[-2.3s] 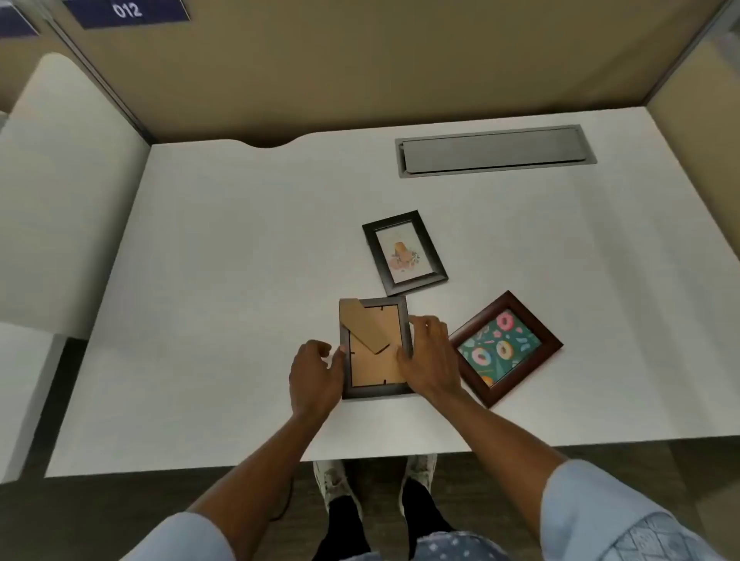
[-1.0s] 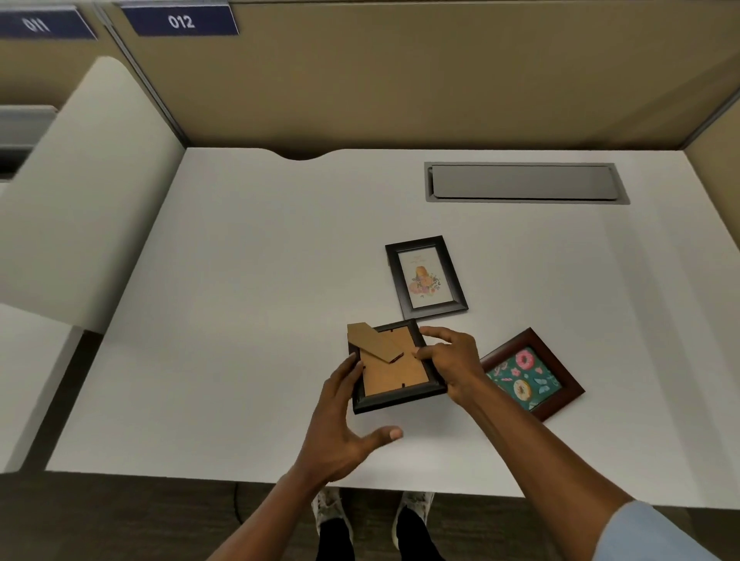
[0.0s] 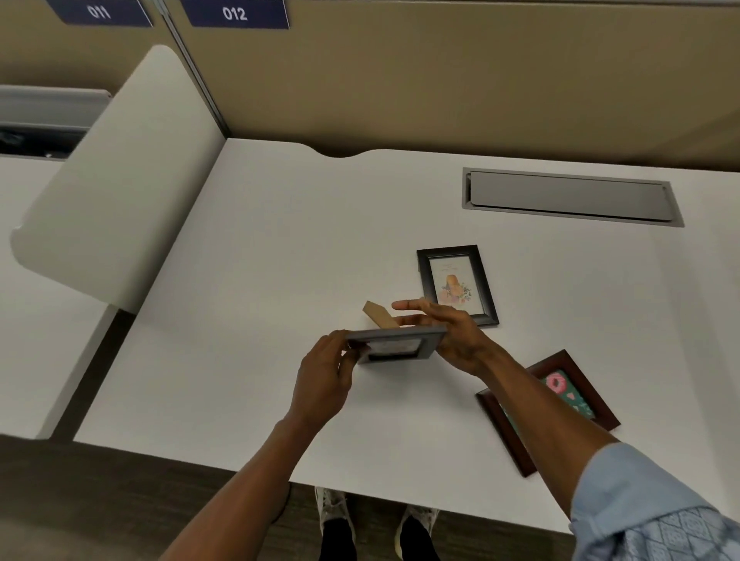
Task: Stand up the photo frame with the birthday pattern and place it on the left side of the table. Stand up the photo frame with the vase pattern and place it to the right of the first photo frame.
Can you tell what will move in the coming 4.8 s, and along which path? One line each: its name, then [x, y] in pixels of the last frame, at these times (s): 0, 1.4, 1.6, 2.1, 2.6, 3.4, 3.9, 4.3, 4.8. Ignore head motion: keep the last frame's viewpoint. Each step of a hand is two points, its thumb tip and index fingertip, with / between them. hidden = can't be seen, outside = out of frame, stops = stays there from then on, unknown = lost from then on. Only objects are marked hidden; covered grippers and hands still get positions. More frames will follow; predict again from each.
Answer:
dark brown birthday photo frame: [394, 344] [240, 264] [216, 255] [189, 243] stops
left hand: [355, 343]/[358, 337] [251, 340]/[194, 312] [236, 333]/[180, 319] [232, 331]/[180, 320] [232, 332]/[181, 321] [233, 333]/[185, 321] [314, 337]/[305, 325] [416, 295]/[410, 290] [431, 291]/[427, 299]
right hand: [420, 297]/[399, 307] [257, 228]/[252, 245] [233, 216]/[226, 233] [205, 209]/[200, 227] [205, 230]/[201, 233] [215, 237]/[229, 229] [372, 274]/[385, 250] [467, 298]/[504, 275] [476, 312]/[492, 283]

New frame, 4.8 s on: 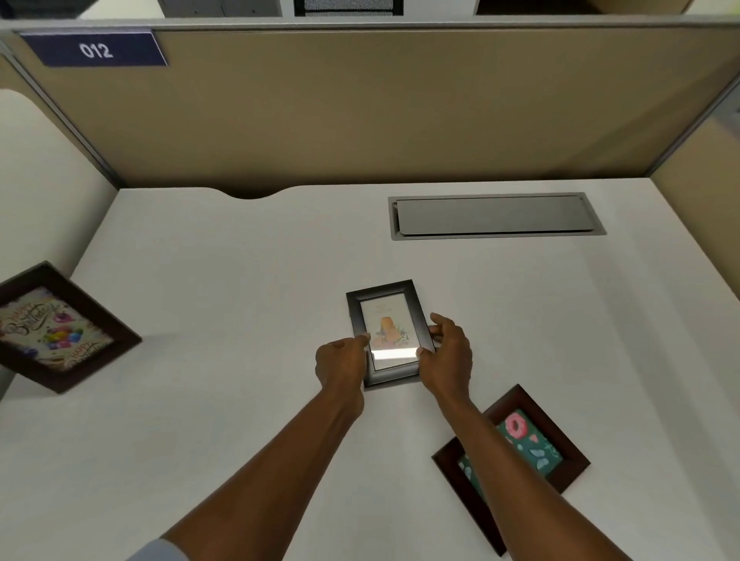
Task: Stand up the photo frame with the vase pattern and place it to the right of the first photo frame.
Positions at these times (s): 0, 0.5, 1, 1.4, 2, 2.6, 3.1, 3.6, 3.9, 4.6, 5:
black vase photo frame: [390, 332] [383, 329] [375, 327] [394, 343] [362, 342] [342, 329] [327, 350] [299, 341] [227, 311] [164, 278] [156, 276]
left hand: [365, 341]/[361, 353] [357, 326]/[354, 327] [328, 325]/[349, 328] [300, 318]/[349, 350] [330, 343]/[345, 329] [313, 346]/[324, 324] [299, 364]/[306, 345] [219, 392]/[205, 382] [114, 419]/[66, 433] [112, 412]/[56, 429] [114, 411]/[58, 429]
right hand: [420, 355]/[432, 320] [404, 352]/[409, 322] [404, 327]/[418, 303] [400, 301]/[399, 278] [356, 285]/[367, 268] [364, 313]/[357, 297] [335, 337]/[330, 321] [298, 322]/[294, 314] [211, 293]/[221, 286] [150, 256]/[146, 254] [137, 256]/[140, 252]

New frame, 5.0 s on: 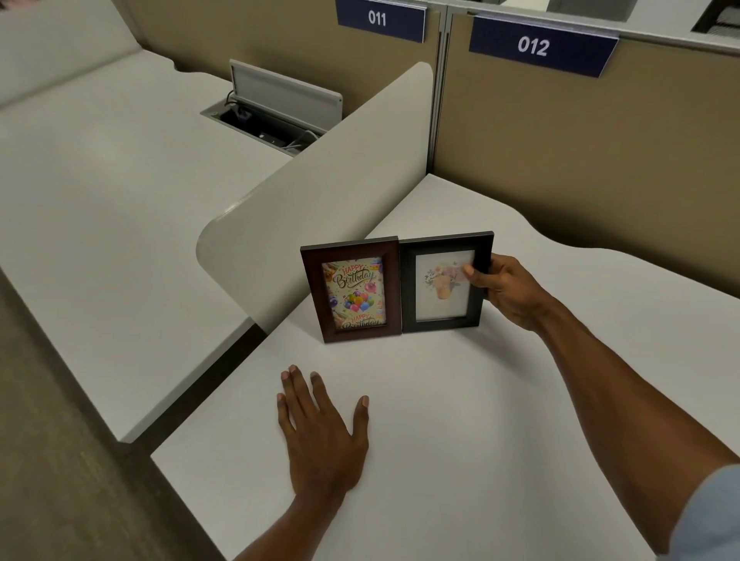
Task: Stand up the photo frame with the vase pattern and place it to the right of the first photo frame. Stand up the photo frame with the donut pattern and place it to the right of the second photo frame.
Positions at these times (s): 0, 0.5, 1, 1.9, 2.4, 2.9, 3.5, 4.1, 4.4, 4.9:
left hand: [361, 397]/[312, 375] [362, 397]/[312, 374] [363, 403]/[314, 382] outside outside outside outside outside outside outside
right hand: [465, 269]/[453, 259] [458, 276]/[452, 258] [532, 374]/[567, 329] outside outside outside outside outside outside outside

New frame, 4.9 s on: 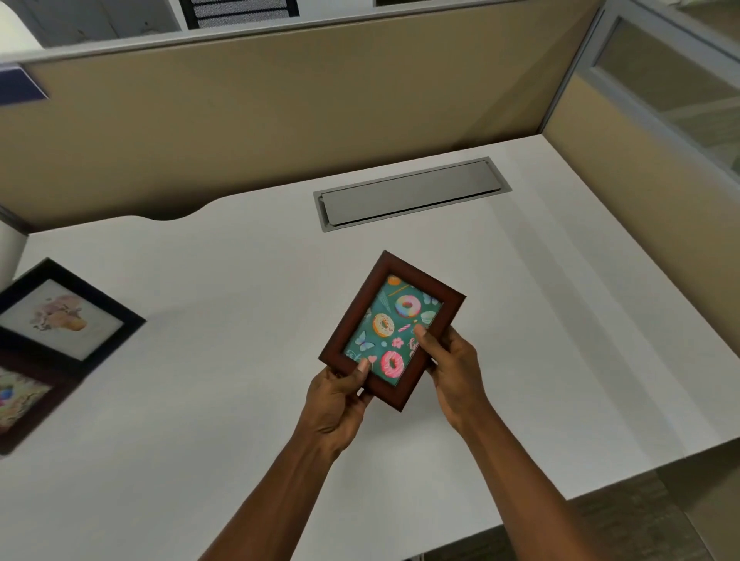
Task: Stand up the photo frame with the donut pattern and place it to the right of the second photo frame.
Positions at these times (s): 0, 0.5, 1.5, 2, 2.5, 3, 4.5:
red-brown donut photo frame: [392, 330] [384, 323] [316, 350] [251, 327] [194, 298] [154, 268] [134, 257]
left hand: [368, 362]/[366, 346] [363, 369]/[359, 347] [310, 375]/[301, 344] [175, 420]/[136, 397] [107, 429]/[55, 447] stops
right hand: [419, 331]/[415, 317] [413, 321]/[400, 311] [334, 332]/[324, 332] [270, 306]/[261, 310] [208, 275]/[196, 282] [162, 244]/[158, 253] [143, 244]/[134, 247]

